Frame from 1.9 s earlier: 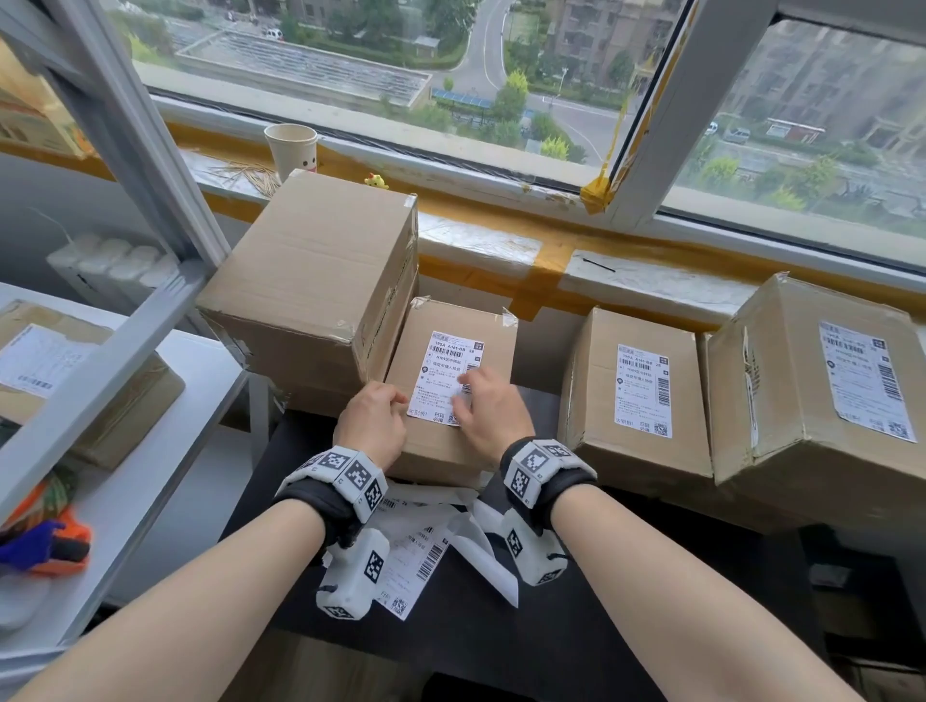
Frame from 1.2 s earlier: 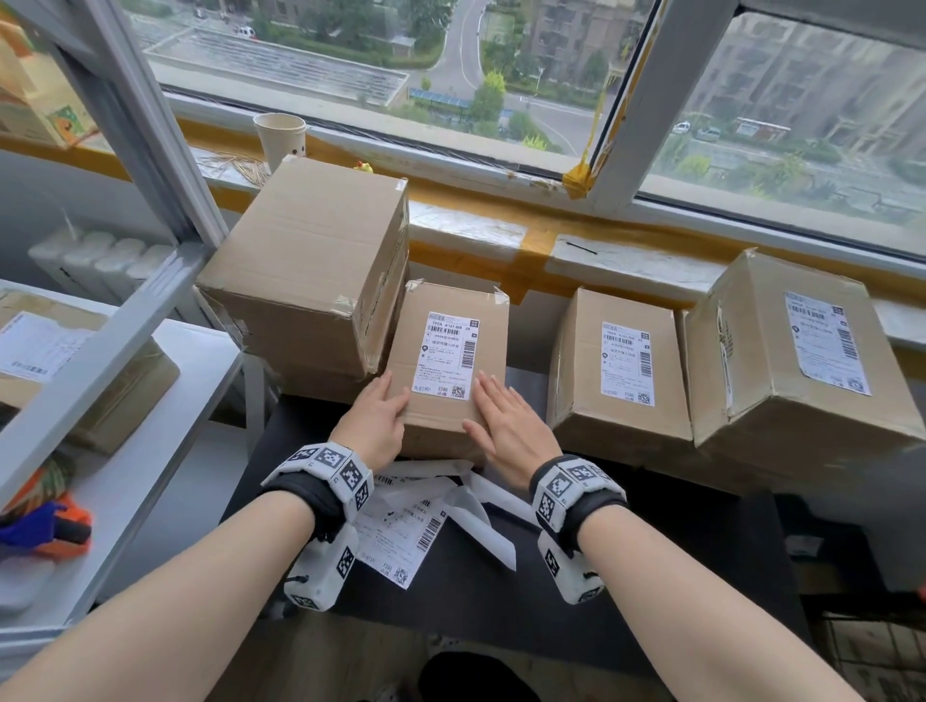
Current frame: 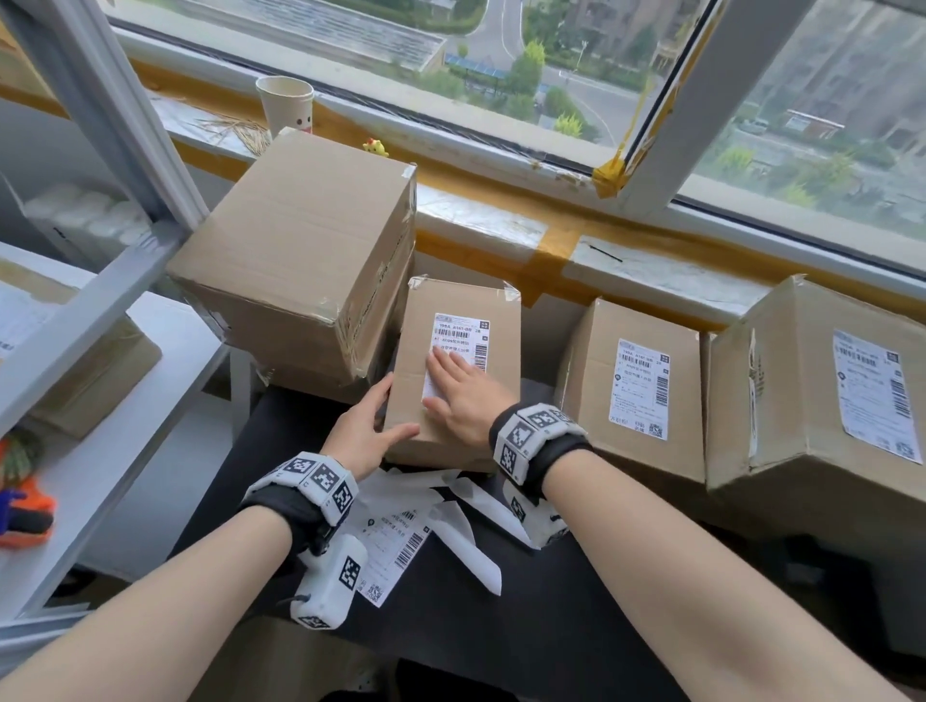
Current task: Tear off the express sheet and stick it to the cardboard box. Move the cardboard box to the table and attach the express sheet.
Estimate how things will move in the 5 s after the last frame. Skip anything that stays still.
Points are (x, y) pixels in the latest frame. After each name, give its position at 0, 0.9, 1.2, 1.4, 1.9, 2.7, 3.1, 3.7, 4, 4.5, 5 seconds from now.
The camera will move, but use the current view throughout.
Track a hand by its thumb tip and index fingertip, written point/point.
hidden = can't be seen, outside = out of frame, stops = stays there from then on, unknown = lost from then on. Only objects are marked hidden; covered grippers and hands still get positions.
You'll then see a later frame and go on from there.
small cardboard box with shipping label: (454, 369) (456, 378) (468, 351) (505, 316) (676, 362) (693, 376) stops
cardboard box with taped corners: (301, 246) (301, 246) (301, 246) (301, 246) (301, 246) (301, 246) (301, 246) (304, 246) (313, 249) (434, 255) (478, 345)
left hand: (418, 427)/(396, 369) (405, 425)/(392, 390) (396, 420)/(404, 372) (419, 395)/(432, 339) (616, 407)/(613, 350) (623, 374)/(604, 337) (404, 335)/(410, 312) (190, 299)/(184, 269) (199, 266)/(186, 259) (325, 283)/(324, 273) (395, 381)/(394, 371)
right hand: (426, 393)/(431, 350) (507, 444)/(517, 407) (524, 426)/(536, 387) (564, 402)/(583, 360) (735, 431)/(785, 399) (715, 428)/(728, 395) (507, 360)/(521, 330) (321, 291)/(357, 269) (335, 297)/(360, 267) (462, 315)/(500, 271) (499, 400)/(529, 365)

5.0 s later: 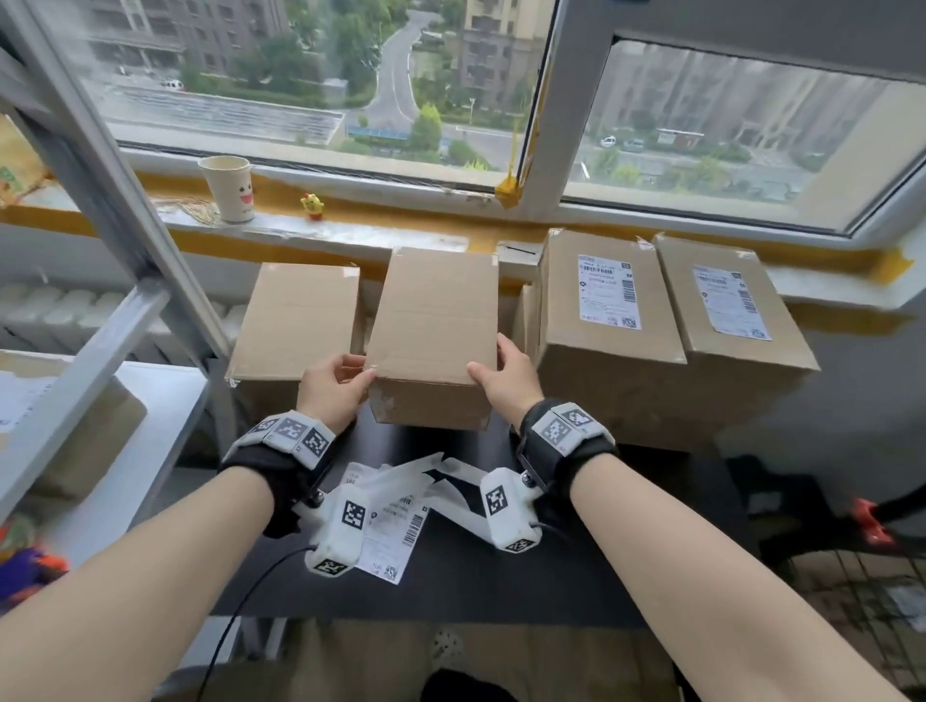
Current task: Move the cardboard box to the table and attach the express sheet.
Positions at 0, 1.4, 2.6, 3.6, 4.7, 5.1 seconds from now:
cardboard box with taped corners: (434, 333) (439, 351) stops
printed express sheet: (388, 528) (388, 528) (388, 528) (379, 474) (378, 430) (385, 427)
left hand: (372, 370)/(369, 364) (353, 502)/(365, 486) (339, 572)/(359, 528) (361, 456)/(374, 486) (384, 412)/(381, 414) (389, 414)/(388, 412)
right hand: (460, 364)/(479, 338) (423, 504)/(419, 486) (381, 622)/(383, 550) (394, 475)/(386, 486) (374, 424)/(367, 412) (379, 423)/(371, 414)

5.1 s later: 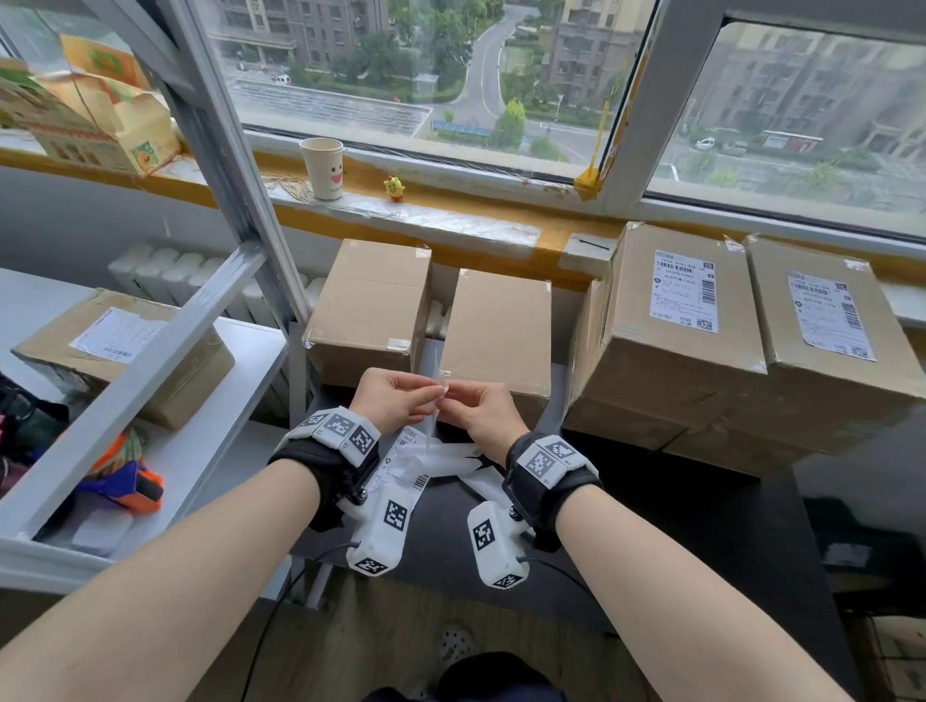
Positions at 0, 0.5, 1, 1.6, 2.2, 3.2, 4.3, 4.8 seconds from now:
printed express sheet: (438, 402) (429, 400) (428, 394) (430, 395) (457, 388) (466, 349) (482, 316) (494, 323)
white label backing paper: hidden hidden hidden hidden (409, 404) (387, 450) (375, 487) (375, 487)
left hand: (444, 388)/(443, 386) (428, 384)/(429, 388) (434, 382)/(431, 384) (431, 380)/(431, 385) (378, 412)/(381, 415) (370, 439)/(373, 440) (454, 341)/(452, 332) (467, 335)/(458, 324)
right hand: (434, 396)/(427, 387) (431, 395)/(423, 390) (438, 382)/(424, 387) (432, 378)/(425, 388) (485, 380)/(484, 383) (507, 347)/(502, 346) (514, 360)/(511, 346) (508, 336)/(509, 347)

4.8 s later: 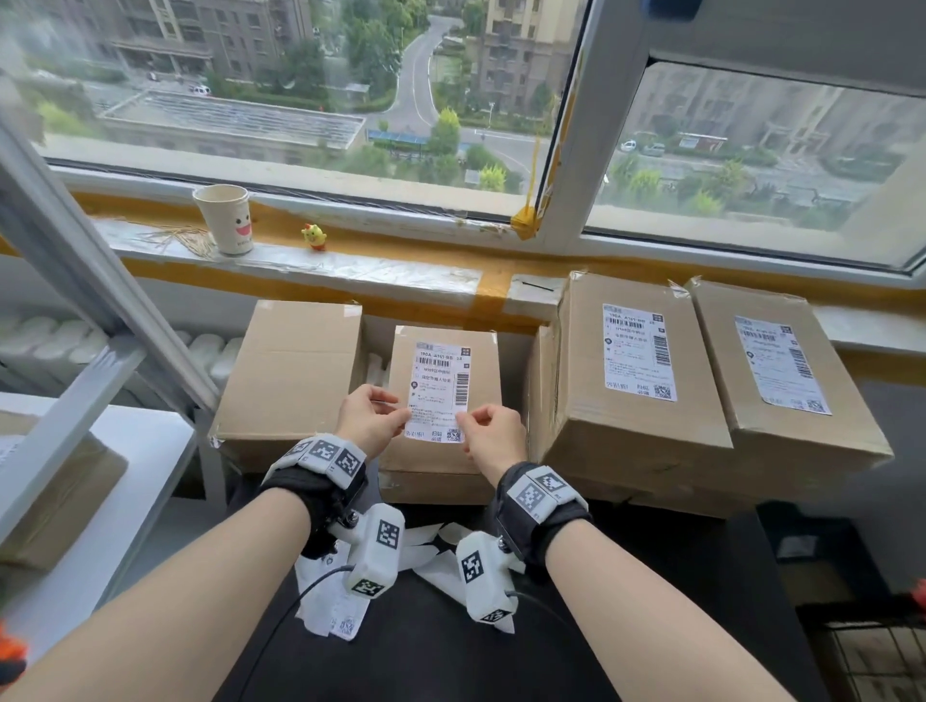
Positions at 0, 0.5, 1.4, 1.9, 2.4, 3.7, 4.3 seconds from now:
left hand: (408, 413)/(396, 403) (420, 414)/(405, 406) (412, 421)/(404, 413) (402, 446)/(421, 424) (416, 465)/(396, 404) (413, 467)/(383, 406) (410, 471)/(380, 407)
right hand: (454, 411)/(457, 425) (467, 407)/(468, 421) (468, 409)/(478, 414) (421, 469)/(423, 428) (443, 464)/(453, 426) (415, 467)/(417, 424) (444, 438)/(457, 400)

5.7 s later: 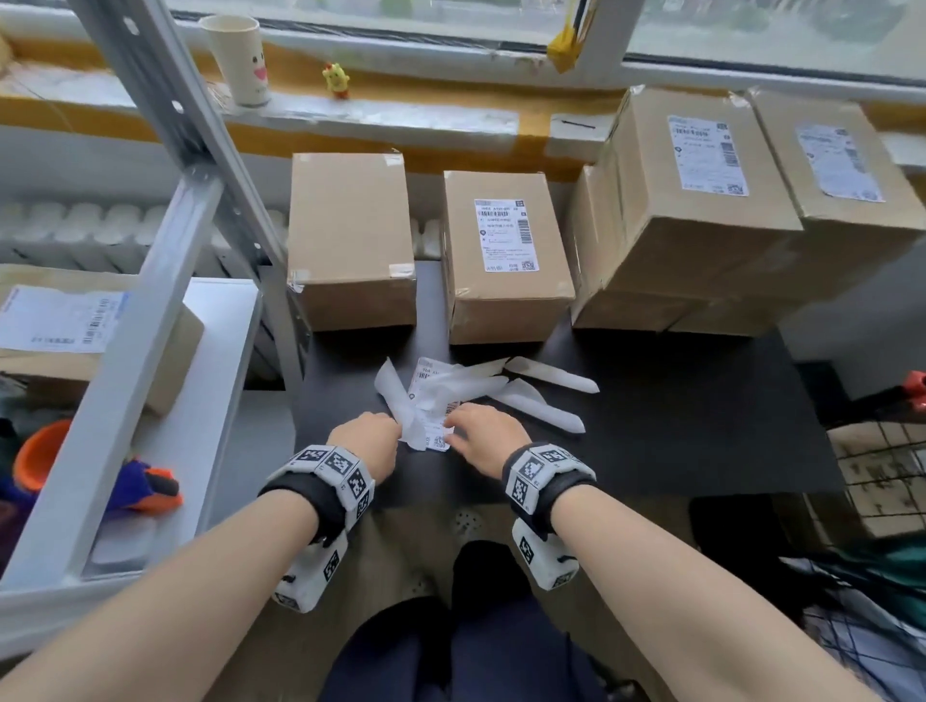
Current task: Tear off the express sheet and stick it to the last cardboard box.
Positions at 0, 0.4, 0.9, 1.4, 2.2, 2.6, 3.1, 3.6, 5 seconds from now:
printed express sheet: (433, 405) (433, 405) (436, 406) (435, 395) (441, 321) (435, 321) (413, 325) (457, 315) (411, 242)
white label backing paper: hidden hidden hidden hidden hidden hidden hidden (405, 338) (403, 414)
left hand: (386, 442)/(392, 442) (383, 456)/(422, 413) (409, 471)/(417, 445) (414, 417)/(410, 421) (441, 311)/(451, 315) (440, 298)/(445, 305) (402, 304)/(416, 312) (376, 353)/(382, 353) (372, 229)/(392, 266)
right hand: (446, 432)/(446, 425) (449, 454)/(439, 423) (438, 440)/(441, 437) (444, 394)/(439, 393) (442, 319)/(438, 321) (425, 316)/(426, 312) (409, 321)/(410, 317) (491, 301)/(487, 303) (445, 277)/(437, 272)

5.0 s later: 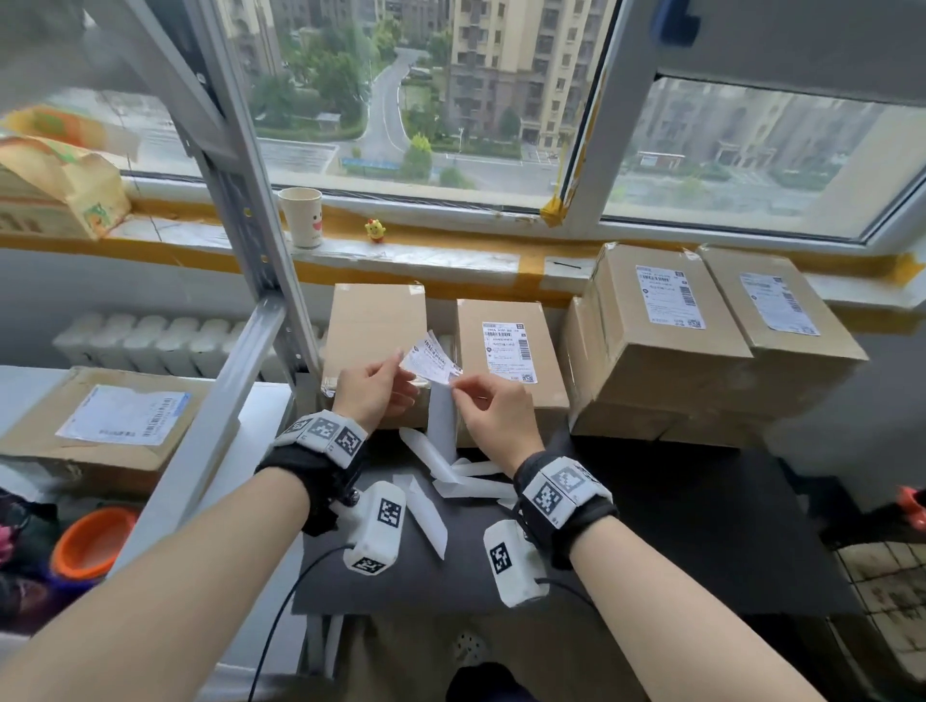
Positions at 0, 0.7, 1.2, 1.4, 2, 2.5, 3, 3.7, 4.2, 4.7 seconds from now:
printed express sheet: (431, 360) (401, 317) (384, 312) (381, 315) (381, 319) stops
left hand: (400, 349)/(414, 379) (374, 350)/(371, 349) (363, 353)/(354, 350) (357, 352)/(344, 340) (361, 354)/(347, 336) (348, 366)/(347, 354) (350, 378)/(349, 352) (355, 384)/(330, 354) stops
right hand: (458, 389)/(452, 385) (429, 339)/(428, 351) (401, 334)/(404, 349) (396, 337)/(399, 349) (393, 344)/(398, 346) (403, 336)/(405, 340) (385, 384)/(385, 356) (393, 333)/(398, 312) (362, 325)/(362, 307) (365, 388)/(357, 362)

